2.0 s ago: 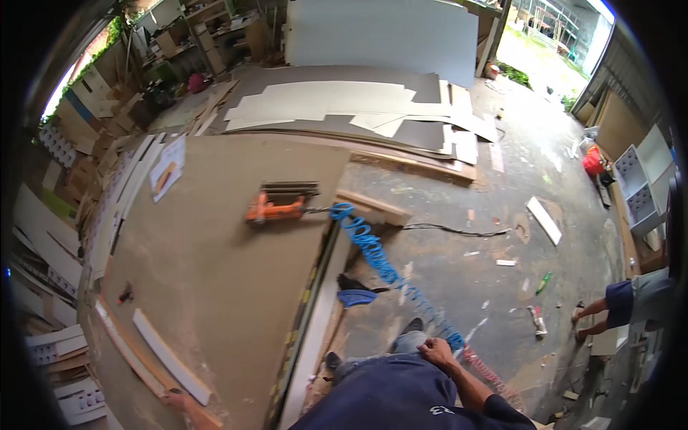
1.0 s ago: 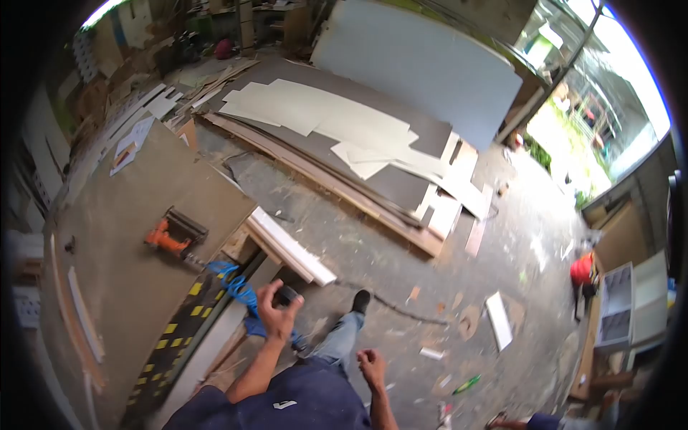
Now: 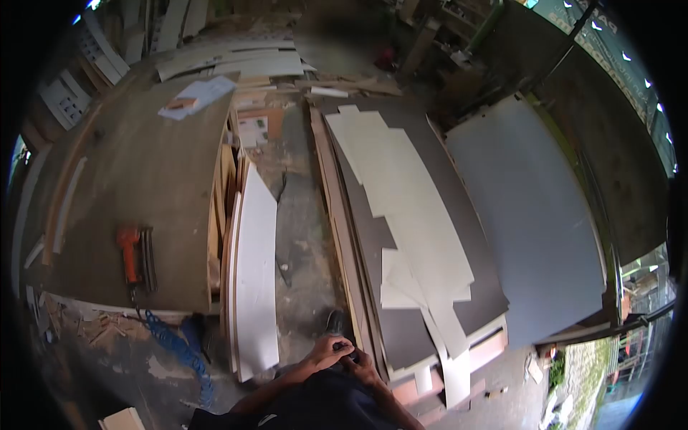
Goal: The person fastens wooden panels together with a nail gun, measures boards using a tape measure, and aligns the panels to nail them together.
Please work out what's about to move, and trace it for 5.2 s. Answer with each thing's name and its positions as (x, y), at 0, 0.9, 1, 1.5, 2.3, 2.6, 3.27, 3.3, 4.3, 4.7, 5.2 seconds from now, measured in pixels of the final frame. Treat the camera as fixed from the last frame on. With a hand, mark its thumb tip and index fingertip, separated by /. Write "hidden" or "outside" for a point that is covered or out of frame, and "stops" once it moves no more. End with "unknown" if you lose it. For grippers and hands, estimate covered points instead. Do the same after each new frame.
black tape measure: (343, 349) (326, 137) (328, 121) (321, 78) (292, 38) (284, 30) (258, 55) (259, 55) (257, 64) stops
left hand: (354, 349)/(350, 344) (329, 136)/(324, 137) (330, 117)/(326, 119) (323, 76)/(320, 77) (288, 36)/(288, 38) (284, 28)/(284, 30) (263, 53)/(255, 56) (263, 54)/(255, 57) (260, 64)/(255, 65) stops
right hand: (340, 357)/(342, 349) (324, 137)/(323, 137) (325, 123)/(324, 124) (320, 77)/(318, 79) (290, 36)/(290, 37) (282, 30)/(281, 31) (272, 50)/(272, 51) (272, 52)/(272, 53) (273, 78)/(271, 82) (270, 68)/(270, 71) (276, 63)/(276, 66)

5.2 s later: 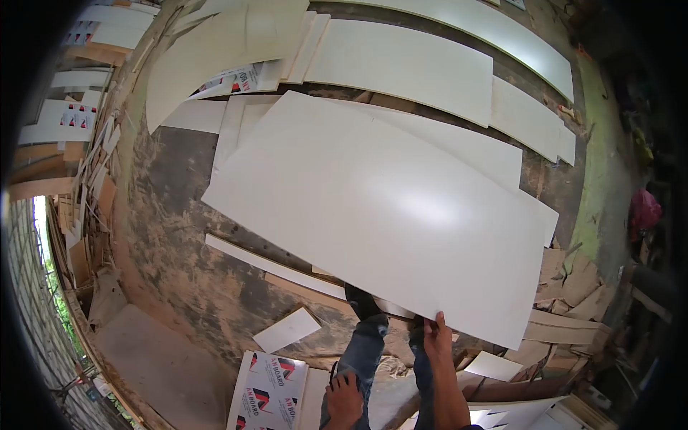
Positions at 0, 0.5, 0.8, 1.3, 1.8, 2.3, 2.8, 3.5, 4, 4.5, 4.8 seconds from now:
large white wooden panel: (382, 204) (392, 231) (409, 180) (425, 133) (397, 154) (419, 233) (411, 195) (404, 182) (408, 181) (386, 185) (381, 194)
large white wooden panel: (430, 131) (430, 131) (430, 131) (430, 131) (430, 131) (430, 131) (430, 131) (430, 131) (333, 233) (308, 233) (301, 235)
right hand: (442, 312)/(439, 309) (520, 319)/(516, 325) (590, 225)/(586, 231) (599, 150)/(589, 162) (598, 193)/(589, 191) (501, 311)/(507, 307) (440, 273)/(458, 280) (451, 275)/(445, 275) (473, 256)/(472, 257) (469, 277)/(463, 272) (455, 290)/(450, 285)

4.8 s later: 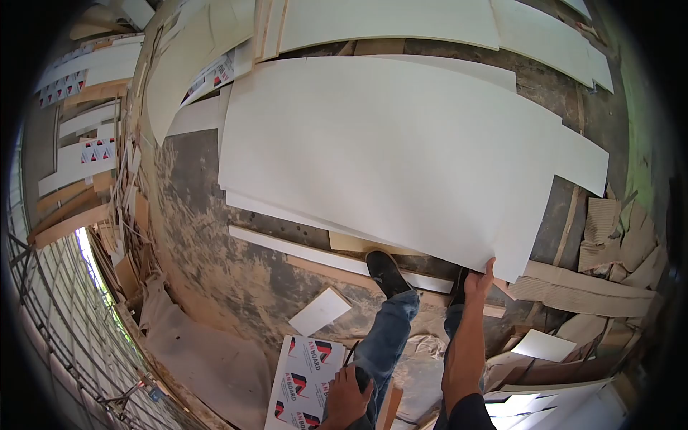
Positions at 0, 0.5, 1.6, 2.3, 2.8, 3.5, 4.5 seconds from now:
black tape measure: (360, 377) (361, 380) (309, 329) (304, 223) (334, 106) (306, 147) (376, 288)
large white wooden panel: (392, 150) (392, 167) (432, 174) (433, 119) (507, 82) (422, 73) (441, 113)
large white wooden panel: (285, 213) (280, 224) (339, 246) (339, 164) (463, 134) (422, 150) (430, 236)
left hand: (373, 383)/(353, 366) (375, 385)/(354, 368) (330, 323)/(303, 307) (334, 182)/(315, 180) (341, 54)/(342, 71) (335, 109)/(314, 123) (375, 277)/(373, 278)
right hand: (495, 258)/(489, 250) (489, 279)/(483, 274) (599, 319)/(586, 317) (651, 253)/(644, 252) unknown

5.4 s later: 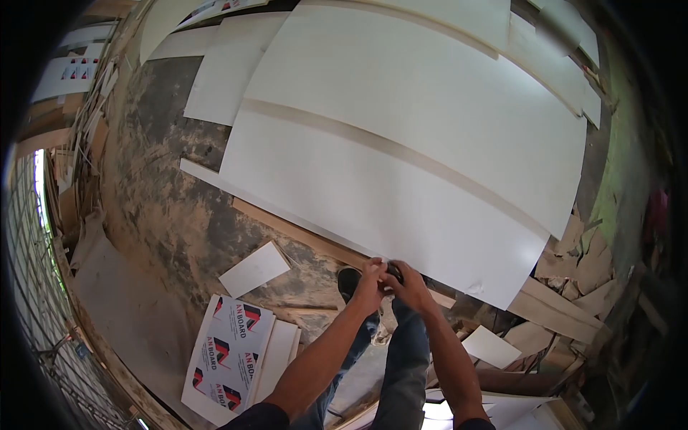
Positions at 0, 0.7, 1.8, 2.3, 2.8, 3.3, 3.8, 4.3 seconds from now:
black tape measure: (393, 273) (477, 293) (425, 256) (526, 283) (530, 293) (529, 296) (534, 286) (558, 226)
left hand: (379, 262)/(384, 265) (321, 230)/(314, 227) (328, 221)/(314, 214) (330, 221)/(314, 214) (327, 211)/(312, 209) (335, 202)/(326, 208) (322, 192)/(318, 198) (367, 121)/(352, 118)
right hand: (384, 276)/(389, 265) (470, 296)/(476, 286) (423, 256)/(424, 254) (520, 288)/(520, 287) (524, 293)/(523, 291) (524, 293)/(523, 291) (520, 279)/(519, 280) (547, 229)/(545, 228)

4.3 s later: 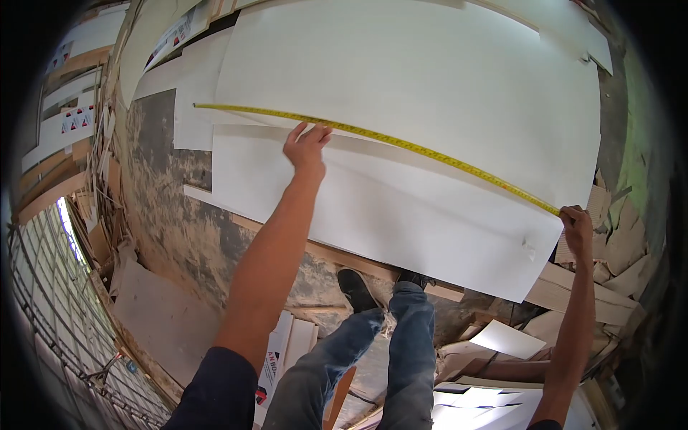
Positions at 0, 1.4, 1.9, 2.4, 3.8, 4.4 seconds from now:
black tape measure: (569, 215) (604, 201) (604, 198) (539, 228) (396, 279) (413, 317)
left hand: (318, 124)/(305, 123) (385, 125)/(380, 101) (384, 118)/(381, 96) (325, 140)/(329, 136) (319, 228)/(329, 230) (319, 271)/(324, 274)
right hand: (560, 212)/(559, 211) (595, 203)/(594, 202) (596, 202)/(595, 200) (528, 231)/(530, 225) (404, 264)/(403, 263) (423, 294)/(422, 288)

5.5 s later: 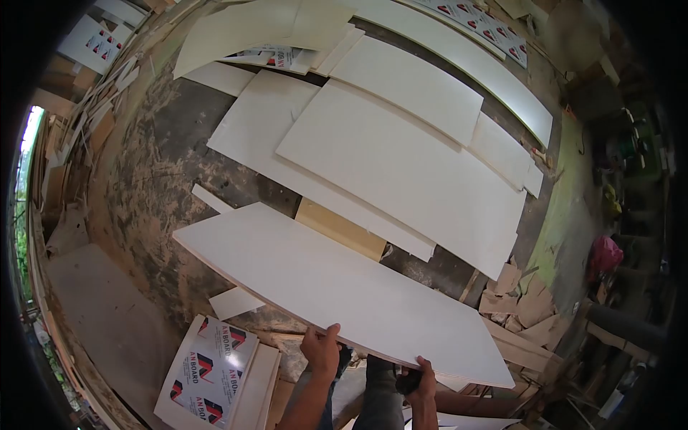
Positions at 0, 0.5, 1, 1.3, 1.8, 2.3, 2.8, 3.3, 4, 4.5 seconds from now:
black tape measure: (409, 381) (424, 356) (432, 350) (425, 352) (447, 360) (443, 281) (453, 258) (446, 263) (447, 264) (429, 265)
large white wooden panel: (346, 290) (349, 281) (359, 274) (366, 273) (421, 244) (425, 191) (402, 189) (397, 183) (399, 180) (394, 181)
white wooden panel: (290, 172) (290, 172) (290, 172) (290, 172) (290, 172) (290, 172) (285, 186) (313, 208) (323, 256) (303, 269)
left hand: (336, 325)/(332, 329) (358, 305)/(345, 313) (313, 271)/(302, 269) (313, 289)/(310, 283) (313, 300)/(308, 279) (352, 212)/(349, 205) (322, 201)/(323, 203) (331, 209)/(325, 206) (315, 295)/(306, 291) (276, 306)/(263, 298)
right hand: (420, 357)/(414, 357) (439, 332)/(435, 332) (446, 325)/(440, 325) (439, 332)/(434, 328) (460, 341)/(454, 330) (452, 266)/(448, 261) (474, 244)/(466, 238) (464, 246)/(457, 243) (461, 244)/(454, 244) (438, 246)/(433, 251)

